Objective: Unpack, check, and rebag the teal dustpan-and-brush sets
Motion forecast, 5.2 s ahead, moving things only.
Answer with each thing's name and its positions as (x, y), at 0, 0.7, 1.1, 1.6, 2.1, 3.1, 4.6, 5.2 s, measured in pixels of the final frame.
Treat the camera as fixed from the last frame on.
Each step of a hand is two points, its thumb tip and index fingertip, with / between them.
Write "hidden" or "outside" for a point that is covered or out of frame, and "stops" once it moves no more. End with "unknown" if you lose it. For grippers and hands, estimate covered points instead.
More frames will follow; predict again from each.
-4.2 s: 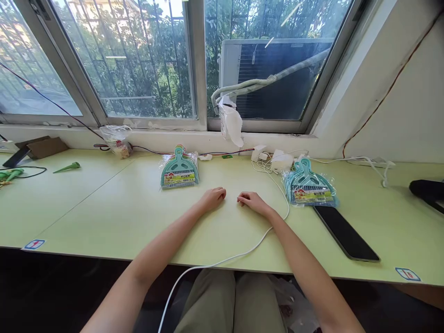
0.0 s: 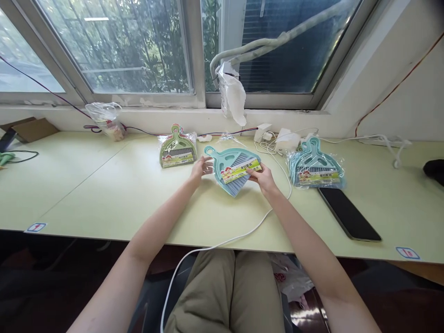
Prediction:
teal dustpan: (233, 168) (243, 164) (237, 166) (227, 162) (242, 166) (219, 169) (219, 177) (234, 186)
teal hand brush: (232, 166) (242, 162) (236, 164) (225, 161) (246, 159) (273, 170) (259, 188) (238, 183)
yellow-green label card: (241, 169) (250, 166) (247, 168) (255, 179) (263, 173) stops
clear plastic bag: (225, 154) (187, 144) (200, 149) stops
left hand: (202, 154)/(211, 158) (193, 154)/(201, 155) (217, 161)/(222, 169) (214, 160)/(215, 159) (237, 174)/(236, 167) (204, 158)/(207, 160) (208, 167)/(209, 168) (235, 175)/(232, 172)
right hand: (246, 168)/(250, 164) (256, 166)/(260, 165) (251, 167)/(255, 165) (256, 174)/(257, 167) (235, 172)/(235, 171) (271, 153)/(265, 165) (260, 174)/(258, 172) (245, 172)/(246, 171)

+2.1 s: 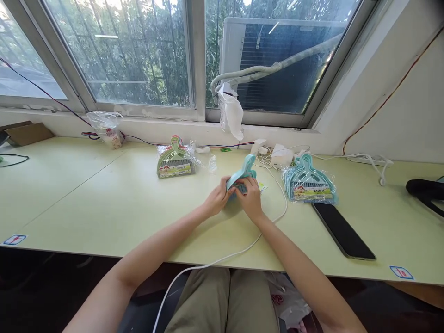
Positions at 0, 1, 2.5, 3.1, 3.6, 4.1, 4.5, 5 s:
teal dustpan: (240, 179) (217, 181) (217, 189) (232, 200) (233, 205) (233, 204) (228, 184) (224, 181)
teal hand brush: (243, 173) (270, 184) (256, 201) (236, 196) (233, 200) (233, 200) (227, 183) (223, 179)
yellow-green label card: (261, 186) (261, 186) (261, 186) (261, 186) (261, 186) (261, 186) (256, 193) (249, 177)
left hand: (235, 188)/(234, 181) (202, 170)/(205, 172) (205, 179)/(207, 180) (233, 188)/(229, 185) (232, 188)/(230, 191) (231, 190)/(231, 192) (222, 187)/(221, 178) (222, 183)/(218, 172)
right hand: (233, 186)/(233, 184) (268, 169)/(262, 180) (257, 187)/(255, 186) (243, 185)/(244, 184) (236, 187)/(235, 191) (237, 185)/(235, 189) (255, 191)/(257, 183) (253, 175)/(252, 171)

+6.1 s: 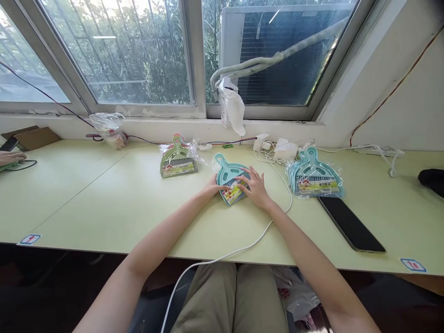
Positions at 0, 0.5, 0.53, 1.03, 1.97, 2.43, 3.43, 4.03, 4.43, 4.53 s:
yellow-green label card: (234, 191) (239, 188) (238, 188) (239, 189) (237, 190) (238, 190) (239, 188) (239, 179) (242, 179) (242, 178)
left hand: (231, 189)/(228, 172) (231, 182)/(229, 174) (230, 181)/(229, 174) (229, 187)/(228, 177) (229, 178)/(229, 177) (232, 189)/(229, 177) (231, 189)/(228, 177) (229, 183)/(224, 168) (219, 170)/(224, 170) (218, 172)/(221, 167)
right hand: (239, 183)/(235, 180) (243, 179)/(244, 183) (243, 179)/(244, 183) (244, 183)/(244, 186) (240, 182)/(241, 185) (244, 180)/(244, 178) (250, 181)/(253, 173) (244, 178)/(244, 177) stops

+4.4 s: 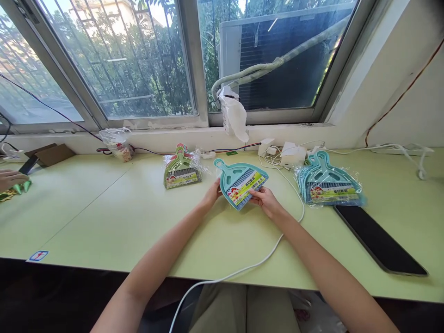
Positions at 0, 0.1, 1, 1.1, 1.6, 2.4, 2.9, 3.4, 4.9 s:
clear plastic bag: (205, 167) (205, 167) (201, 178) (200, 177) (195, 170) (208, 166) (218, 164) (224, 163) (237, 173)
left hand: (222, 180)/(228, 179) (221, 182)/(225, 177) (216, 183)/(216, 177) (217, 186)/(215, 177) (207, 181)/(209, 182) (215, 180)/(219, 178) (221, 183)/(223, 182) (207, 167)/(214, 166) (234, 186)/(236, 181)

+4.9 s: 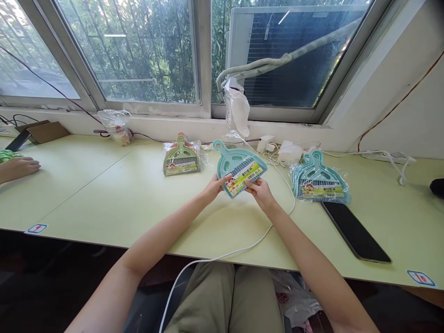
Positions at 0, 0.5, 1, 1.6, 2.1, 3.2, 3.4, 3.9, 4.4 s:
teal dustpan: (239, 168) (243, 165) (247, 169) (245, 165) (247, 164) (242, 168) (240, 166) (233, 170) (232, 174)
teal hand brush: (239, 166) (242, 163) (246, 167) (244, 164) (247, 162) (242, 166) (240, 164) (232, 168) (232, 172)
yellow-green label card: (244, 177) (248, 175) (249, 181) (248, 176) (250, 174) (245, 177) (241, 177) (234, 177) (233, 181)
clear plastic bag: (238, 162) (243, 162) (247, 166) (245, 164) (247, 162) (242, 167) (240, 165) (232, 169) (232, 174)
left hand: (232, 175)/(234, 171) (239, 182)/(238, 177) (243, 186)/(242, 185) (243, 187)/(243, 186) (232, 176)/(234, 169) (240, 185)/(237, 179) (235, 182)/(235, 177) (223, 177)/(225, 175) (223, 179)/(225, 178)
right hand: (245, 180)/(246, 177) (247, 178)/(248, 175) (264, 172)/(263, 172) (248, 178)/(250, 177) (251, 176)/(253, 174) (247, 178)/(248, 178) (257, 171)/(249, 175) (251, 183)/(252, 170) (250, 182)/(252, 182)

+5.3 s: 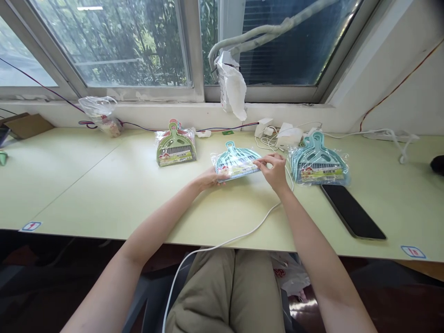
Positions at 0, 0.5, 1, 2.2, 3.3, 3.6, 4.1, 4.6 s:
teal dustpan: (236, 162) (234, 158) (233, 156) (235, 150) (235, 151) (234, 152) (235, 154) (235, 164)
teal hand brush: (235, 160) (234, 156) (233, 154) (235, 148) (235, 149) (233, 150) (234, 152) (235, 162)
clear plastic bag: (236, 162) (234, 158) (233, 156) (235, 150) (235, 151) (234, 152) (235, 154) (235, 164)
left hand: (231, 178)/(229, 172) (228, 179)/(227, 170) (225, 178)/(225, 171) (221, 160)/(219, 162) (230, 166)/(213, 158) (223, 161)/(215, 159) (216, 160)/(214, 161) (215, 161)/(212, 155)
right hand: (255, 160)/(255, 163) (253, 162)/(251, 162) (249, 164)/(249, 157) (251, 162)/(250, 152) (237, 166)/(257, 154) (244, 164)/(254, 153) (247, 162)/(251, 154) (247, 168)/(250, 163)

